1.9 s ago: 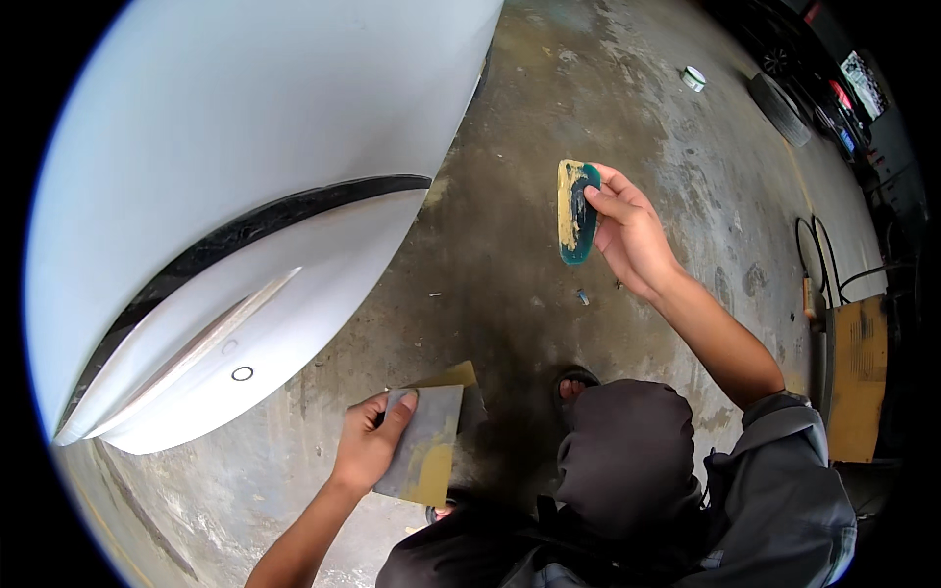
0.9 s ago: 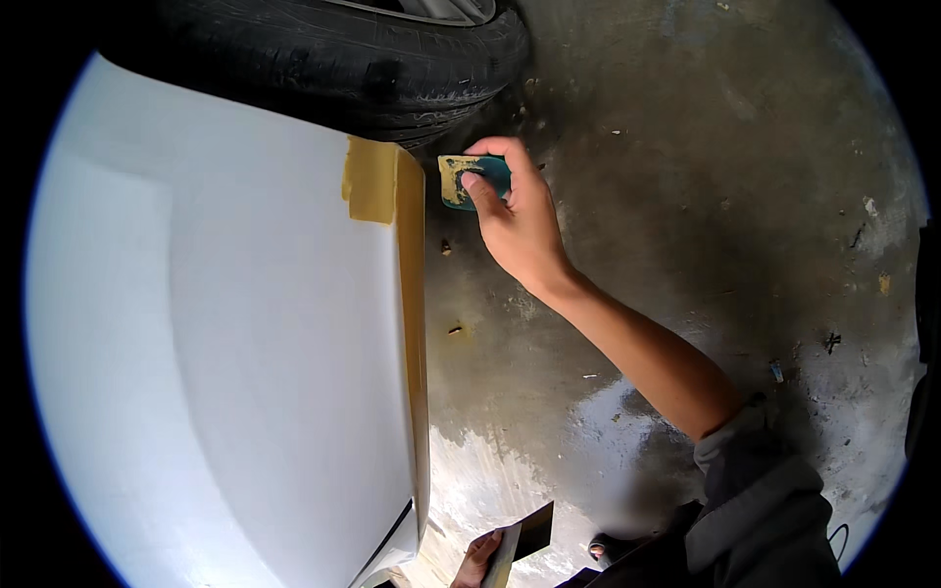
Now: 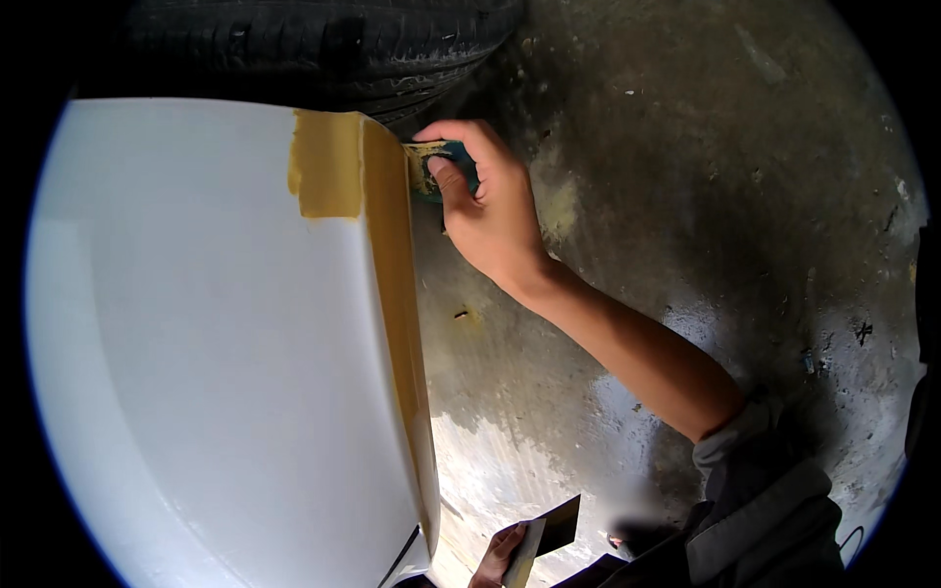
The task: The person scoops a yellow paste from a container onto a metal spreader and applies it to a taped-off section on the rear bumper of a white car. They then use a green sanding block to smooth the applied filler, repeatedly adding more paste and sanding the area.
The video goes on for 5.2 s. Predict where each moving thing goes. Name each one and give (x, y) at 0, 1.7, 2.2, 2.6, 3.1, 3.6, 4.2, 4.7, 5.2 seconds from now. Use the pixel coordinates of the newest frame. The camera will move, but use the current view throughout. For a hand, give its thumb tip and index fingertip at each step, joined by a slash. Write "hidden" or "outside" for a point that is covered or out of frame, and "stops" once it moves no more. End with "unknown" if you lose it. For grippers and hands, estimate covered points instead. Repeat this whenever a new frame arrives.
pair of metal putty scrapers with yellow filler: (538, 535) (530, 541) (532, 533) (534, 533) (530, 535) (526, 534) (523, 545) (543, 479) (514, 550)
green plastic spreader: (440, 171) (453, 383) (445, 165) (434, 162) (442, 262) (440, 395) (444, 407) (565, 439) (663, 578)
left hand: (523, 523)/(538, 524) (511, 529)/(525, 530) (512, 522)/(526, 522) (516, 521)/(529, 522) (512, 523)/(525, 523) (507, 523)/(519, 523) (503, 535)/(515, 537) (512, 469)/(528, 478) (463, 538)/(491, 525)
right hand: (441, 168)/(431, 146) (476, 378)/(463, 369) (446, 170)/(437, 143) (436, 162)/(425, 140) (452, 274)/(439, 254) (457, 396)/(438, 385) (456, 416)/(446, 403) (581, 427)/(577, 367) outside/(702, 574)

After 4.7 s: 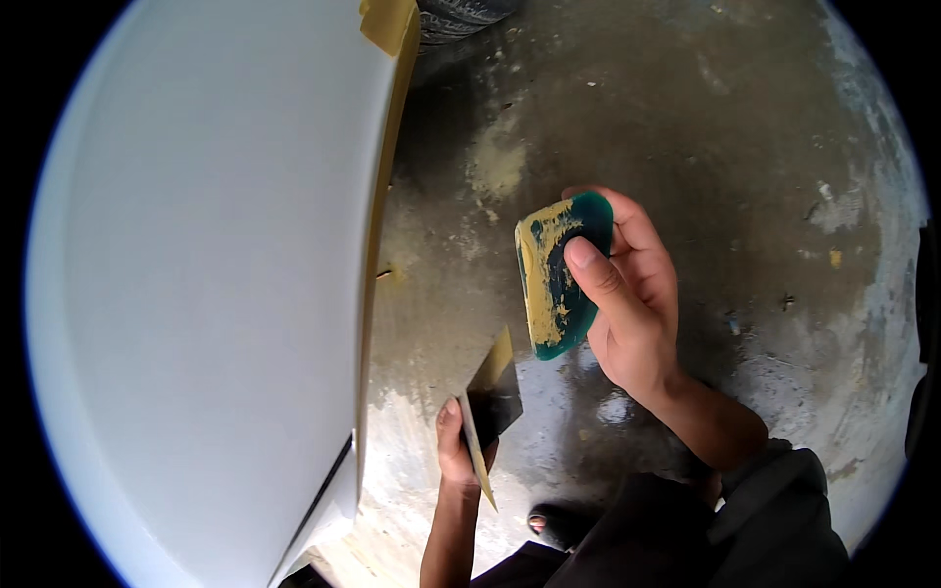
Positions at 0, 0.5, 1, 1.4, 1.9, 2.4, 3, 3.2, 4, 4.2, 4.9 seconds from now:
pair of metal putty scrapers with yellow filler: (487, 412) (507, 427) (399, 525) (420, 533) (416, 507) (410, 534) (559, 413) (541, 429) (445, 521) stops
green plastic spreader: (562, 272) (699, 405) (662, 530) (586, 587) (673, 575) (724, 539) (767, 413) (601, 309) (435, 262) (428, 267) (420, 293)
left hand: (453, 399)/(469, 412) (433, 427)/(469, 405) (354, 525)/(390, 492) (406, 541)/(434, 531) (374, 518)/(413, 486) (376, 547)/(422, 523) (503, 405)/(538, 399) (506, 414)/(525, 419) (426, 512)/(441, 512) stops
right hand: (584, 244)/(574, 200) (740, 413)/(753, 337) (682, 537)/(661, 551) outside (703, 570)/outside (732, 538)/(715, 566) (808, 416)/(838, 350) (623, 297)/(614, 251) (437, 267)/(438, 242) (430, 272)/(430, 249) (419, 304)/(421, 284)

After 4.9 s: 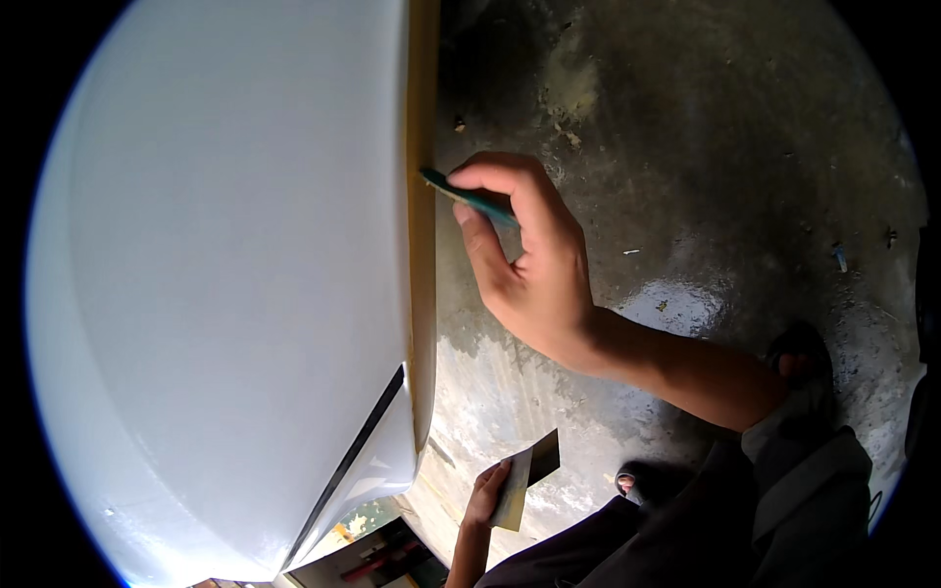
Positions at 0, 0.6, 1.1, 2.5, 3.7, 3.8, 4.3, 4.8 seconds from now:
pair of metal putty scrapers with yellow filler: (525, 475) (525, 472) (531, 465) (532, 458) (537, 464) (542, 463) (542, 472) (506, 471)
green plastic spreader: (469, 197) (480, 77) (473, 98) (581, 133) (518, 253) (523, 250) (525, 337) (506, 406)
left hand: (505, 464)/(521, 465) (508, 460)/(523, 460) (513, 451)/(527, 454) (517, 443)/(531, 444) (525, 443)/(541, 450) (527, 440)/(543, 447) (529, 447)/(549, 454) (472, 451)/(503, 455)
right hand: (470, 212)/(466, 183) (484, 84)/(474, 53) (492, 116)/(486, 81) (575, 140)/(578, 105) (529, 269)/(520, 242) (524, 264)/(515, 238) (515, 316)/(507, 265) (510, 404)/(488, 321)

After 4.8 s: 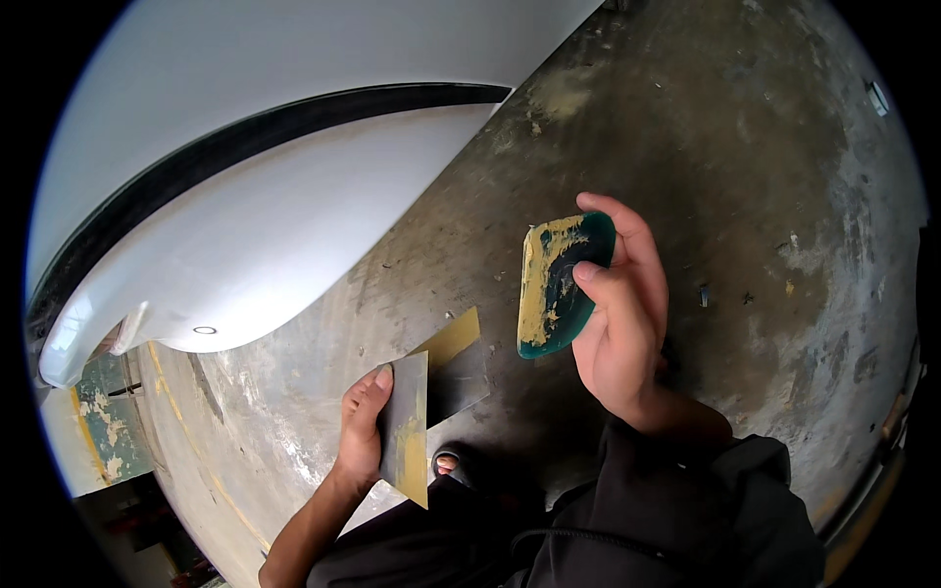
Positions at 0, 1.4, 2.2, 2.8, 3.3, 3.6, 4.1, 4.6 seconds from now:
pair of metal putty scrapers with yellow filler: (423, 404) (690, 193) (689, 191) (709, 202) (685, 210) (708, 205) (692, 195) (679, 227)
green plastic spreader: (562, 282) (757, 309) (790, 303) (760, 298) (760, 321) (800, 311) (787, 294) (790, 302)
left hand: (385, 373)/(414, 386) (665, 222)/(661, 227) (651, 219)/(658, 222) (696, 235)/(686, 236) (657, 230)/(660, 240) (655, 236)/(666, 242) (661, 231)/(659, 230) (625, 208)/(649, 217)
right hand: (593, 273)/(581, 198) (734, 345)/(751, 326) (796, 322)/(802, 310) (730, 344)/(747, 326) (754, 350)/(756, 351) (806, 335)/(834, 311) (768, 340)/(772, 330) (808, 306)/(817, 275)

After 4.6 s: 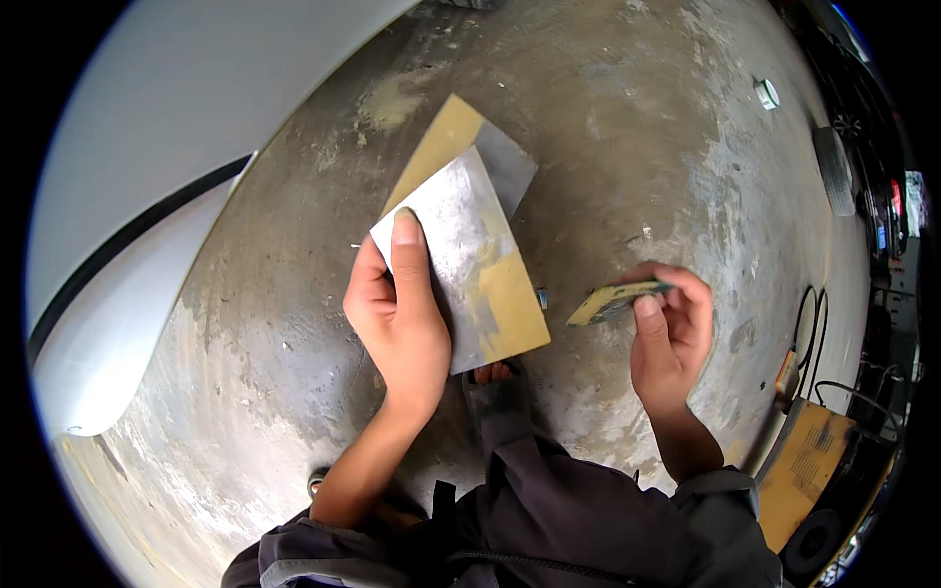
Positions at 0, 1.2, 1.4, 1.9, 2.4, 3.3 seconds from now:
pair of metal putty scrapers with yellow filler: (468, 238) (320, 305) (337, 305) (379, 286) (422, 286) (374, 440)
green plastic spreader: (620, 303) (470, 393) (512, 356) (541, 366) (603, 339) (344, 334)
left hand: (399, 225)/(436, 229) (256, 324)/(290, 295) (267, 322)/(303, 293) (322, 312)/(354, 307) (360, 284)/(394, 276) (394, 403)/(379, 413)
right hand: (645, 305)/(655, 272) (486, 415)/(498, 399) (530, 365)/(541, 329) (521, 394)/(521, 388) (610, 341)/(628, 301) (343, 322)/(374, 275)

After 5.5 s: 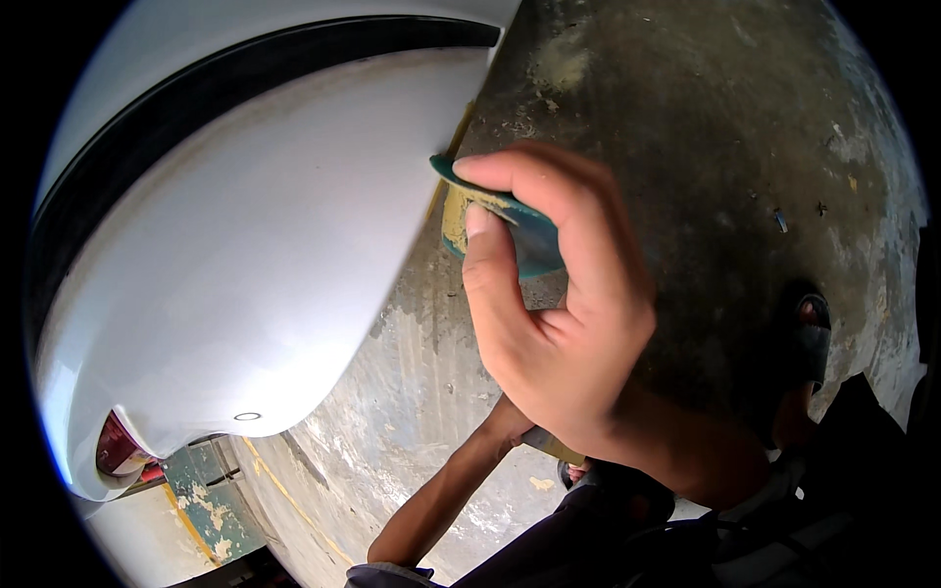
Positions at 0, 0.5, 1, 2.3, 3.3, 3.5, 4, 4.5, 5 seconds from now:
pair of metal putty scrapers with yellow filler: (553, 445) (563, 428) (548, 455) hidden (673, 373) (736, 354) hidden hidden hidden
green plastic spreader: (500, 220) (523, 172) (447, 247) (458, 274) (823, 149) hidden hidden hidden hidden
left hand: (571, 387)/(569, 374) (570, 373)/(579, 380) (569, 385)/(572, 378) (585, 372)/(593, 374) (677, 300)/(700, 306) (688, 299)/(732, 326) unknown
right hand: (491, 217)/(481, 172) (516, 166)/(504, 120) (485, 259)/(458, 226) (470, 290)/(475, 244) (833, 105)/(808, 102) unknown

